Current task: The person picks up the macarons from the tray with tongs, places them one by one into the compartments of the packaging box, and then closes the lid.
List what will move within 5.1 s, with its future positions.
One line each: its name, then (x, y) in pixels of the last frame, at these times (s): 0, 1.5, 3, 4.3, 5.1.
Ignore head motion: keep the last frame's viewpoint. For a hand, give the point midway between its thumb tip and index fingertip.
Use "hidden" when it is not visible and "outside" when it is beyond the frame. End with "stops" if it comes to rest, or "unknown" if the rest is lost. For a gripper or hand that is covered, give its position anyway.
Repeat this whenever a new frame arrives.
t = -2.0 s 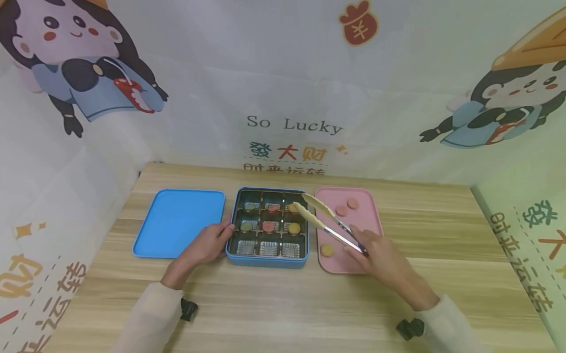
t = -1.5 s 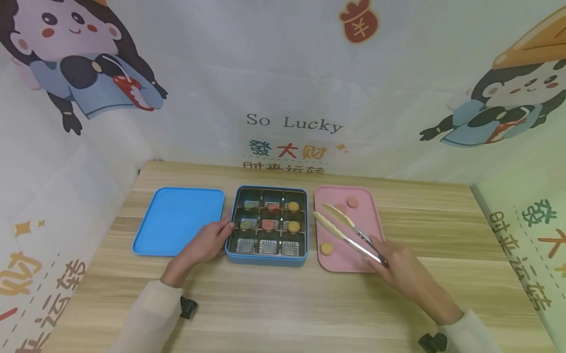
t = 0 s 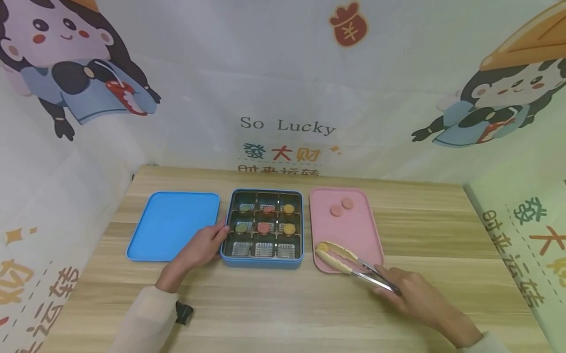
metal tongs with beige tips: (362, 270) (335, 254) (367, 235) (347, 235) (318, 251)
yellow macaron: (323, 248) (291, 237) (288, 253) stops
pink macaron: (336, 210) (336, 210) (336, 210) (315, 209) (281, 232)
right hand: (361, 270) (338, 256) (362, 236) (346, 242) (322, 254)

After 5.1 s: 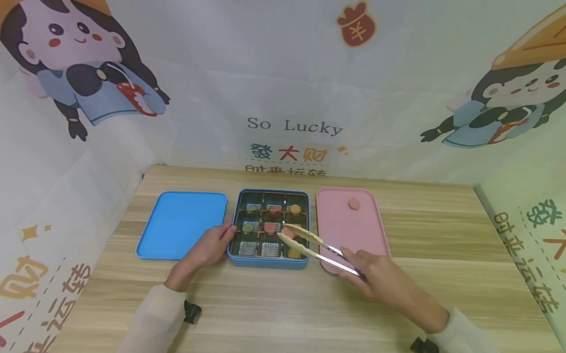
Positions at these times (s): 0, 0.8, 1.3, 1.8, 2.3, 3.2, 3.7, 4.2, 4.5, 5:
metal tongs with beige tips: (325, 252) (308, 259) (312, 256) (349, 233) (377, 229) (378, 228) (370, 230) (347, 233) (331, 238) (295, 251)
pink macaron: (287, 232) (271, 243) (269, 251) stops
pink macaron: (355, 204) (355, 204) (355, 204) (355, 204) (355, 204) (355, 203) (342, 201) (318, 207) (300, 214) (262, 229)
right hand: (329, 255) (315, 260) (317, 257) (350, 241) (371, 234) (375, 234) (365, 235) (345, 243) (333, 247) (305, 256)

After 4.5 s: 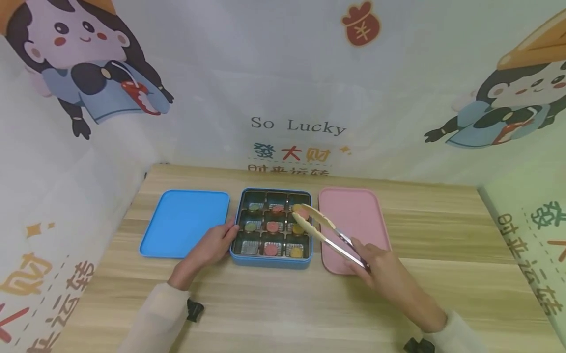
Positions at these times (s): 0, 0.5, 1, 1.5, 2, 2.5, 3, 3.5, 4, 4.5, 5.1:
metal tongs with beige tips: (333, 238) (298, 250) (285, 258) (283, 259) (287, 253) (310, 242) (354, 229) (394, 226) (414, 229) (417, 236) (420, 237)
pink macaron: (302, 214) (265, 229) (250, 239) (249, 241) (249, 248) stops
right hand: (335, 247) (307, 256) (295, 259) (291, 259) (296, 256) (314, 248) (351, 236) (383, 232) (398, 241) (400, 246) (403, 248)

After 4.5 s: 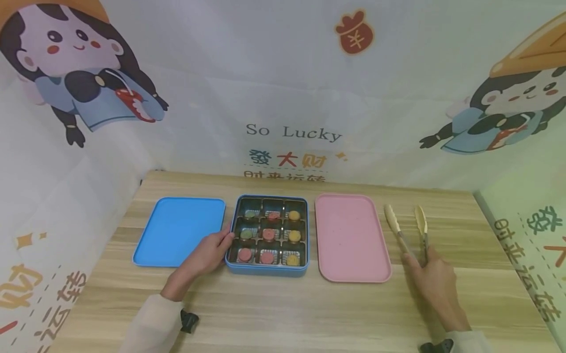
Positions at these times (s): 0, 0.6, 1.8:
left hand: (230, 224) (230, 224) (195, 204)
right hand: (397, 251) (400, 254) (358, 221)

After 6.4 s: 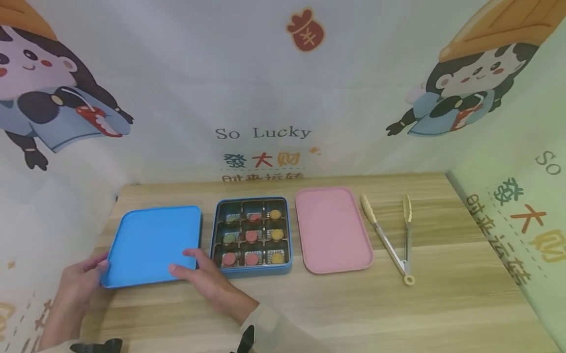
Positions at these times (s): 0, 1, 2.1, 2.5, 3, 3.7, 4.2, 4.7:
blue square box lid: (155, 245) (173, 231) (224, 217) (232, 215) (238, 207) (240, 191) (241, 206) (243, 212)
left hand: (112, 248) (134, 239) (184, 222) (191, 218) (196, 212) (193, 197) (201, 203) (207, 207)
right hand: (178, 252) (218, 228) (261, 211) (270, 214) (276, 209) (280, 200) (285, 195) (280, 200)

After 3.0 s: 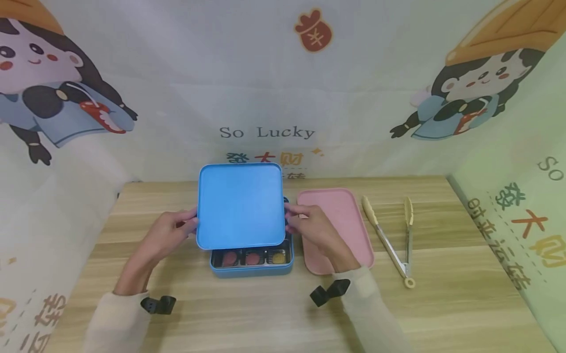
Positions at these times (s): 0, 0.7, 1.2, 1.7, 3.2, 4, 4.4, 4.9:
blue square box lid: (241, 206) (243, 190) (244, 205) (246, 211) (251, 223) (251, 230) stops
left hand: (198, 210) (196, 195) (204, 201) (209, 206) (210, 218) unknown
right hand: (278, 208) (283, 200) (288, 195) (283, 200) (281, 209) (277, 216) (278, 218) unknown

